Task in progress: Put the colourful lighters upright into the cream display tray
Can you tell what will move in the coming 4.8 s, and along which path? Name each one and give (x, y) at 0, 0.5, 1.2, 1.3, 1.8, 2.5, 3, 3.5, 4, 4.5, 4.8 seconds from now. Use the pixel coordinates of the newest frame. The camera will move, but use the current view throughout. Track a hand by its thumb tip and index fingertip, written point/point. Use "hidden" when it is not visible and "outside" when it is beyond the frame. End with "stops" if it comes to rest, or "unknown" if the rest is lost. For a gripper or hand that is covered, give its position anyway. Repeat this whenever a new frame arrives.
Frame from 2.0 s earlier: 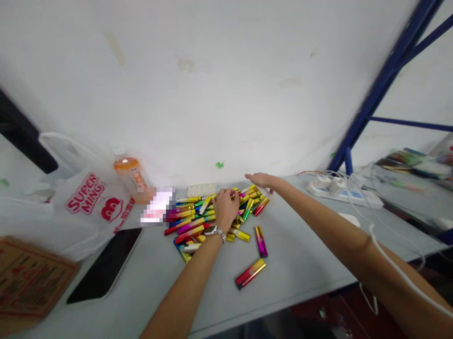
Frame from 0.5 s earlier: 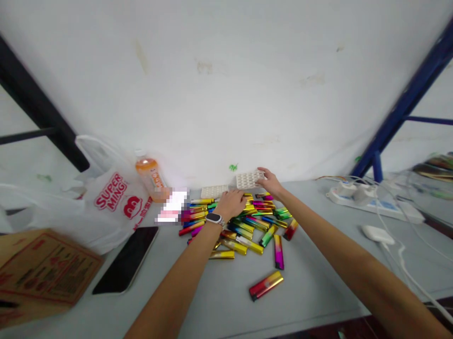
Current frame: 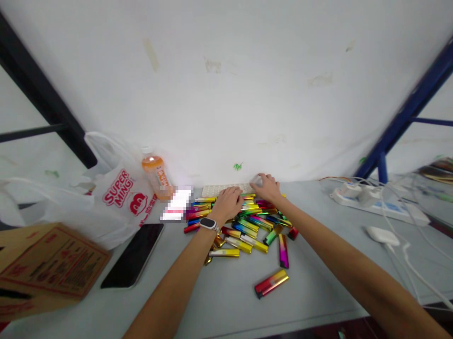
blue and gold lighter: hidden hidden hidden hidden hidden hidden (239, 199) (242, 187) (254, 205) (258, 211) (256, 212)
red and gold lighter: (272, 283) (272, 283) (272, 283) (272, 283) (272, 283) (262, 260) stops
left hand: (241, 197)/(243, 194) (237, 194)/(231, 189) (232, 191)/(223, 194) (231, 191)/(223, 193) (230, 195)/(225, 190) (231, 206)/(232, 201) (222, 207)/(227, 205) (223, 205)/(226, 204) (230, 206)/(232, 208) stops
right hand: (253, 184)/(259, 176) (257, 192)/(259, 188) (249, 190)/(253, 193) (250, 190)/(253, 193) (255, 193)/(256, 185) (244, 222)/(245, 206) (240, 208)/(240, 202) (236, 191)/(238, 191) (256, 192)/(246, 201) (263, 192)/(254, 214) (259, 192)/(253, 217)

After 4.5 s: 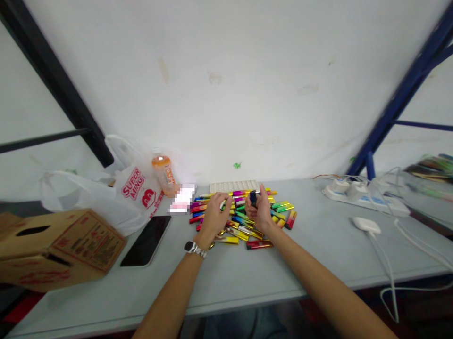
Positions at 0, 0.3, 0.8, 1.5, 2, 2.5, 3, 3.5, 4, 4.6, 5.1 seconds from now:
blue and gold lighter: (253, 200) (252, 200) (246, 192) (240, 183) (230, 178) stops
blue and gold lighter: hidden hidden hidden hidden hidden hidden hidden (218, 198) (226, 196) (241, 198) (255, 196)
left hand: (231, 198)/(233, 202) (231, 199)/(233, 202) (231, 201)/(233, 203) (230, 216)/(231, 212) (228, 216)/(230, 211) (230, 212)/(230, 210) (231, 203)/(233, 201) (226, 195)/(226, 191) (233, 198)/(234, 193) (237, 200)/(235, 191) (230, 198)/(232, 201)

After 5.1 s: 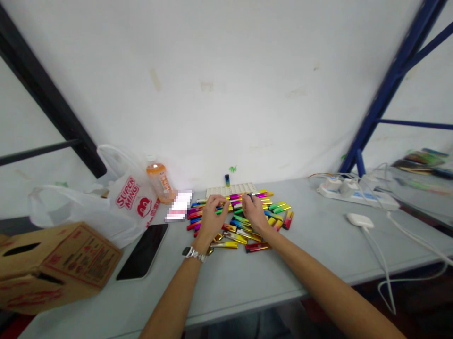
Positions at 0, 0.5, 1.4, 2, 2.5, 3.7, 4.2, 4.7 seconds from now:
blue and gold lighter: (251, 199) (247, 199) (243, 192) (232, 180) stops
left hand: (227, 203)/(229, 205) (226, 213)/(225, 210) (225, 213)/(226, 209) (223, 216)/(226, 210) (222, 216)/(226, 210) (228, 207)/(229, 202) (230, 199)/(231, 200) (221, 195)/(235, 212)
right hand: (242, 194)/(244, 207) (241, 196)/(244, 207) (236, 190)/(236, 191) (233, 180)/(231, 178) (234, 178)/(231, 176) (238, 201)/(235, 198) (242, 208)/(236, 202) (245, 203)/(239, 195)

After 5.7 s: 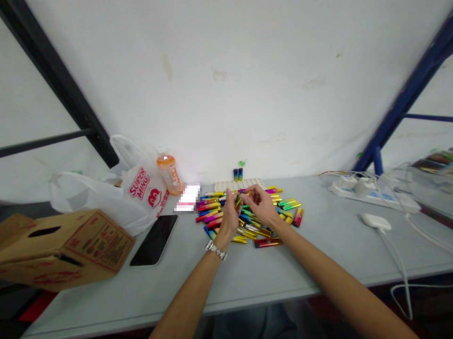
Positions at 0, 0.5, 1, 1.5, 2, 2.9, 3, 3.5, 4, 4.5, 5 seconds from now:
green and gold lighter: (239, 199) (240, 182) (230, 176) stops
gold metallic lighter: hidden hidden hidden hidden hidden (257, 194) (257, 193) (258, 191) (256, 180) (245, 174) (245, 174)
left hand: (229, 188)/(248, 198) (230, 193)/(230, 185) (225, 204)/(227, 201) (224, 203)/(226, 199) (232, 199)/(233, 196) (237, 199)/(239, 197) (238, 200)/(240, 199) (240, 201)/(241, 201) (240, 203)/(241, 203) (240, 205)/(239, 206) (239, 204)/(238, 206)
right hand: (242, 196)/(245, 194) (241, 180)/(244, 176) (231, 175)/(229, 176) (231, 172)/(231, 171) (239, 181)/(237, 173) (252, 190)/(257, 202) (252, 191)/(256, 203) (249, 191)/(253, 192) (253, 180)/(251, 177) (247, 173)/(244, 171) (246, 176)/(243, 167)

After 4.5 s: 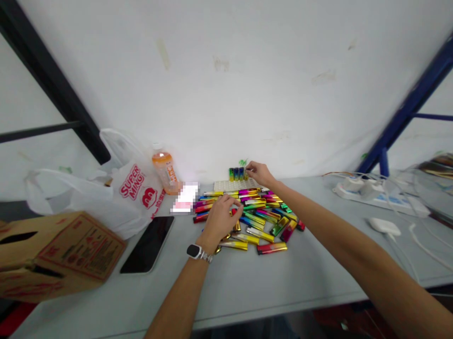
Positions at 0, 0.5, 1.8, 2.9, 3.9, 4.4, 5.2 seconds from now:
magenta and gold lighter: hidden hidden (253, 188) (253, 190) (258, 173) (253, 169) (251, 172)
red and gold lighter: hidden hidden (236, 218) (238, 207) (239, 201) stops
left hand: (241, 207)/(241, 208) (240, 206)/(239, 208) (234, 195)/(235, 197) (239, 209)/(234, 210) (239, 203)/(238, 204) stops
right hand: (248, 172)/(246, 171) (248, 175)/(244, 167) (247, 192)/(249, 194) (250, 190)/(248, 194) (253, 168)/(252, 168) stops

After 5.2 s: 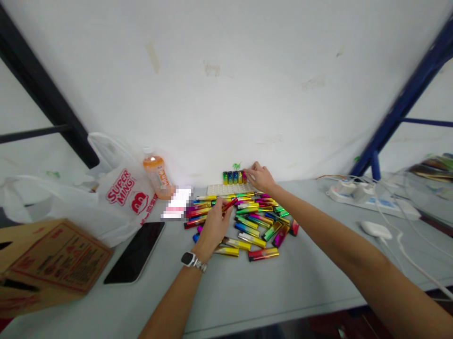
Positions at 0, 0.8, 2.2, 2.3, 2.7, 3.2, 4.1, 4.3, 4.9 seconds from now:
red and gold lighter: (229, 205) (226, 198) (252, 203) (250, 202) (239, 198) (219, 178) stops
red and gold lighter: hidden hidden (222, 216) (222, 217) (224, 220) (225, 219) (214, 204) (220, 200) (232, 201)
left hand: (231, 207)/(230, 207) (232, 201)/(231, 199) (228, 215)/(225, 216) (227, 218)/(225, 217) (225, 222)/(227, 219) (227, 221)/(229, 221) (219, 200)/(222, 197) (223, 202)/(226, 194) (236, 203)/(233, 201)
right hand: (246, 174)/(244, 171) (239, 193)/(237, 199) (253, 189)/(250, 206) unknown

